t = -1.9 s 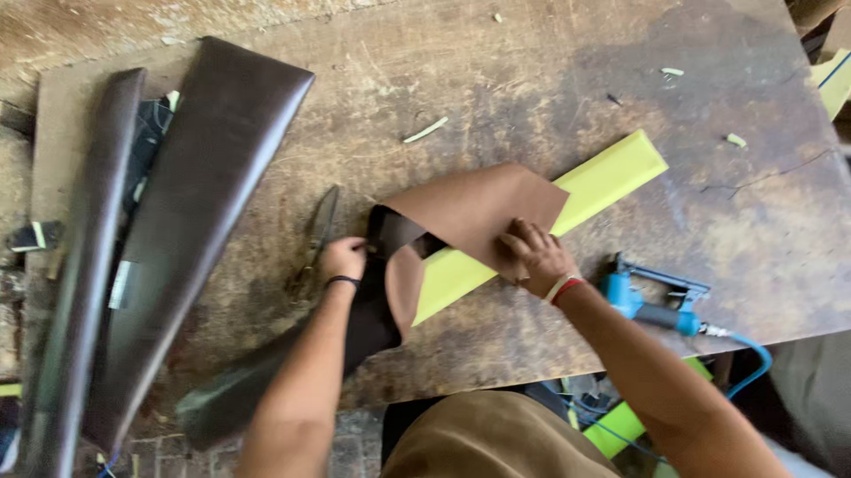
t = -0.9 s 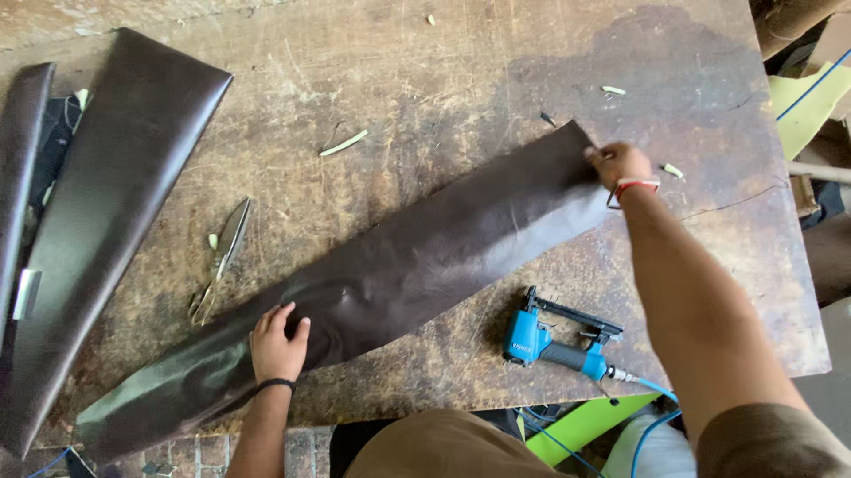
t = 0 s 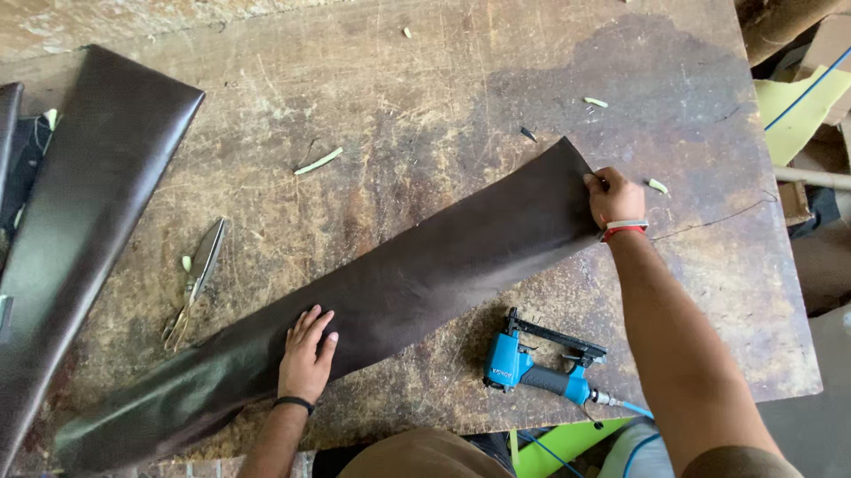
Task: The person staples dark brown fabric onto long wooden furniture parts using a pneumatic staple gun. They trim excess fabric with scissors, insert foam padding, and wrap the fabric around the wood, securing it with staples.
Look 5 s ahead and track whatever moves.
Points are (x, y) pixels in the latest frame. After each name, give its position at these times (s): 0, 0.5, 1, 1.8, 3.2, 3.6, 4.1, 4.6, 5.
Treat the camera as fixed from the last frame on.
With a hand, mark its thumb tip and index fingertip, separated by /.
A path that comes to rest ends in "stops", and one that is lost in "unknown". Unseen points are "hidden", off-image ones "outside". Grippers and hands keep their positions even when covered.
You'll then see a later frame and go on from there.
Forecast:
dark brown leatherette strip: (366, 308) (363, 302) (367, 289) (321, 321) (332, 317) (348, 315) (343, 335) (306, 436) outside
left hand: (334, 333)/(330, 312) (346, 330)/(336, 304) (235, 379)/(211, 365) (75, 410)/(72, 417) (280, 371)/(259, 335) (301, 377)/(269, 322) (280, 412)/(265, 335) outside/(210, 446) outside/(253, 474)
right hand: (585, 173)/(595, 173) (505, 206)/(502, 195) (356, 317)/(352, 274) (330, 309)/(341, 268) (316, 351)/(325, 304) (486, 246)/(514, 215) (543, 210)/(580, 201) (426, 381)/(433, 350) outside

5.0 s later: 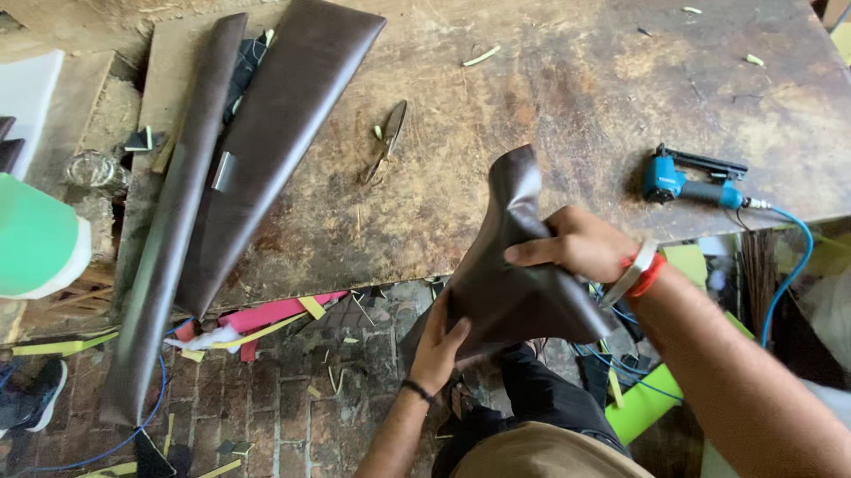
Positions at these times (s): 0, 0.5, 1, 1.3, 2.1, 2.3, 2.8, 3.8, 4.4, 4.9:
dark brown leatherette strip: (499, 285) (468, 292) (456, 266) (434, 281) (451, 287) (442, 296) (450, 311) (468, 287) (459, 282) (452, 278)
long wooden board with yellow foam: hidden hidden hidden (454, 272) hidden hidden hidden hidden (488, 288) (479, 283)
blue pneumatic staple gun: (691, 179) (691, 179) (691, 179) (691, 179) (691, 179) (691, 179) (691, 179) (691, 179) (694, 172) (593, 206)
left hand: (467, 318)/(446, 285) (437, 278)/(442, 246) (487, 260)/(422, 220) (423, 260)/(433, 230) (458, 269)/(420, 228) (416, 263)/(418, 240) (451, 278)/(421, 234) (468, 256)/(444, 223) (463, 269)/(426, 235) (454, 261)/(414, 224)
right hand: (515, 260)/(533, 261) (455, 280)/(484, 294) (479, 316)/(443, 235) (475, 312)/(451, 234) (464, 310)/(445, 247) (459, 321)/(447, 256) (443, 322)/(432, 314) (476, 245)/(464, 254) (616, 207)/(650, 164) (567, 240)/(560, 217)

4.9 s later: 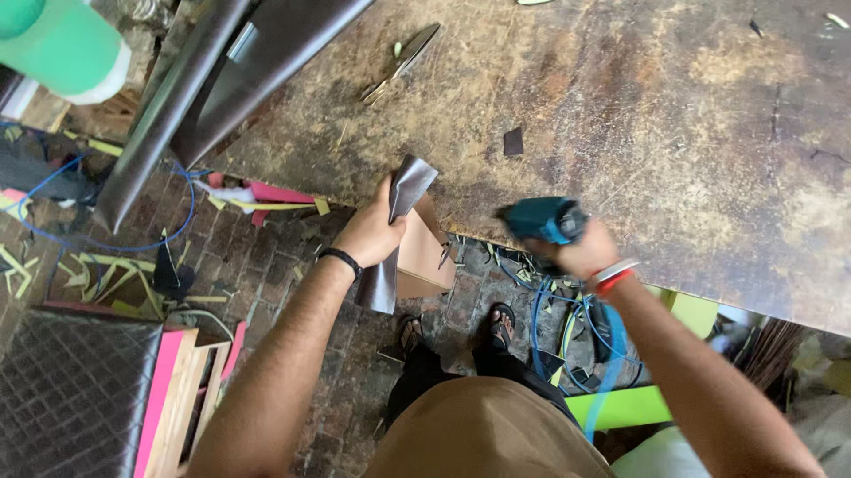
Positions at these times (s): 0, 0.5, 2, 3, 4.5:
dark brown leatherette strip: (395, 236) (388, 249) (404, 248) (451, 333) (528, 336)
long wooden board with yellow foam: (419, 252) (416, 266) (425, 257) hidden (523, 347)
blue pneumatic staple gun: (545, 226) (449, 227) (558, 200) (560, 232) (560, 232)
left hand: (401, 221)/(381, 170) (398, 234)/(381, 178) (419, 220)/(406, 190) (461, 289)/(489, 263) (481, 278)/(504, 250)
right hand: (533, 248)/(544, 222) (444, 247)/(448, 212) (533, 216)/(537, 184) (437, 376)/(455, 358) (532, 403)/(533, 374)

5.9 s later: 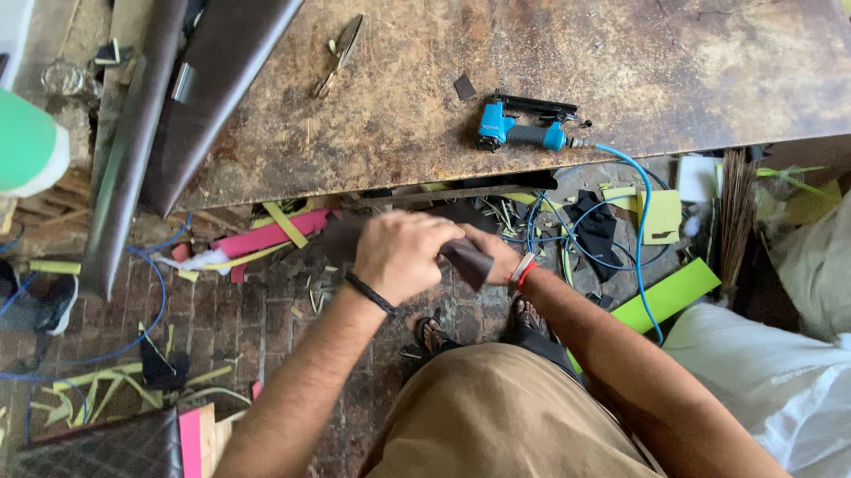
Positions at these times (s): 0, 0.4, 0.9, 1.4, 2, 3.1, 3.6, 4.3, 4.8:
dark brown leatherette strip: (445, 242) (418, 217) (380, 221) (441, 268) (501, 238) (442, 214) (440, 217) (445, 238) (447, 235)
long wooden board with yellow foam: hidden hidden (381, 231) (453, 277) (505, 250) (449, 223) (453, 233) (456, 251) (461, 246)
left hand: (445, 241)/(461, 234) (371, 227)/(408, 234) (194, 239)/(161, 195) (421, 269)/(421, 253) (379, 240)/(379, 231) (457, 206)/(444, 175) (421, 188)/(419, 181) (441, 255)/(435, 209) (443, 250)/(434, 207)
right hand: (452, 262)/(449, 236) (493, 260)/(485, 218) (474, 256)/(470, 232) (465, 287)/(461, 263) (521, 237)/(523, 232) (457, 199)/(441, 158) (463, 218)/(461, 184) (472, 237)/(465, 208) (471, 214)/(467, 196)

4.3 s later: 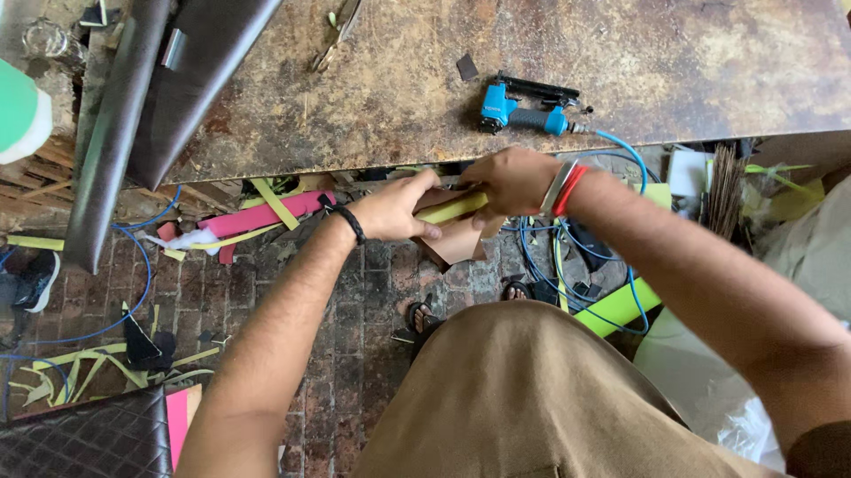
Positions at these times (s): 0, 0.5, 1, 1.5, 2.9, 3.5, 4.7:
dark brown leatherette strip: (445, 219) (447, 216) (440, 214) (434, 216) (448, 204) (405, 198) (386, 202)
long wooden board with yellow foam: (456, 232) (461, 228) (456, 222) (450, 238) hidden (432, 207) (427, 222)
blue pneumatic staple gun: (525, 108) (525, 108) (525, 108) (525, 108) (525, 108) (525, 108) (466, 162)
left hand: (440, 236)/(435, 189) (442, 230)/(435, 188) (450, 205)/(426, 197) (444, 182)/(458, 186) (431, 176)/(427, 150) (406, 192)/(376, 149) (391, 194)/(358, 155)
right hand: (473, 218)/(467, 189) (472, 195)/(469, 177) (477, 195)/(469, 183) (479, 202)/(481, 197) (471, 174)/(456, 177) (469, 150)/(477, 122) (469, 194)/(466, 175)

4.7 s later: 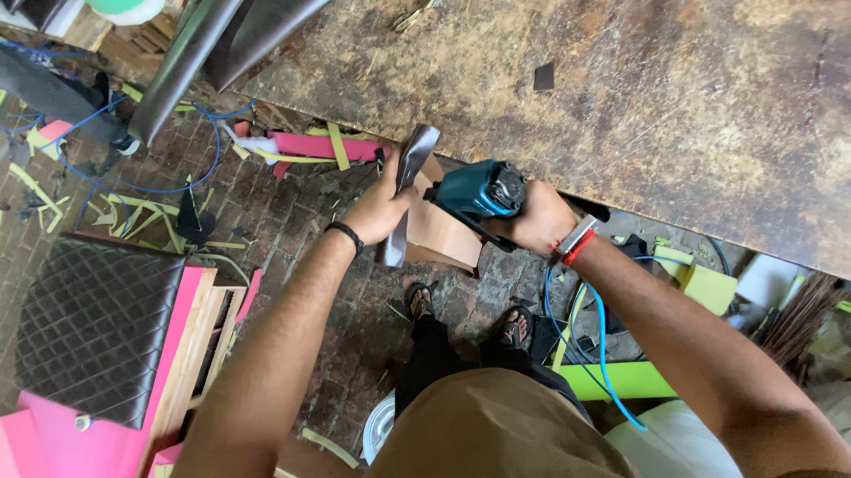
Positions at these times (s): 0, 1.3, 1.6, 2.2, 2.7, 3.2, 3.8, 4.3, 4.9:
dark brown leatherette strip: (407, 197) (424, 181) (467, 216) (517, 125) (553, 125) (636, 20) (690, 87) (646, 99) (646, 99)
long wooden board with yellow foam: (439, 232) (438, 224) (466, 243) (506, 175) (539, 161) (618, 70) (685, 127) (658, 135) (658, 135)
blue pneumatic staple gun: (481, 197) (539, 261) (558, 304) (565, 359) (592, 300) (723, 215) (638, 89) (597, 58) (583, 75)
left hand: (413, 191)/(398, 140) (410, 200)/(417, 155) (458, 222)/(461, 188) (295, 45)/(289, 34) (362, 20)/(356, 10) outside (421, 134)/(405, 127) (389, 149)/(392, 147) (342, 112)/(351, 112)
right hand: (483, 225)/(492, 203) (528, 283)/(543, 271) (543, 325)/(559, 318) (554, 368)/(566, 381) (576, 306)/(581, 328) (676, 235)/(686, 249) (617, 152)/(639, 111) (563, 103)/(569, 85) (392, 41)/(403, 26)

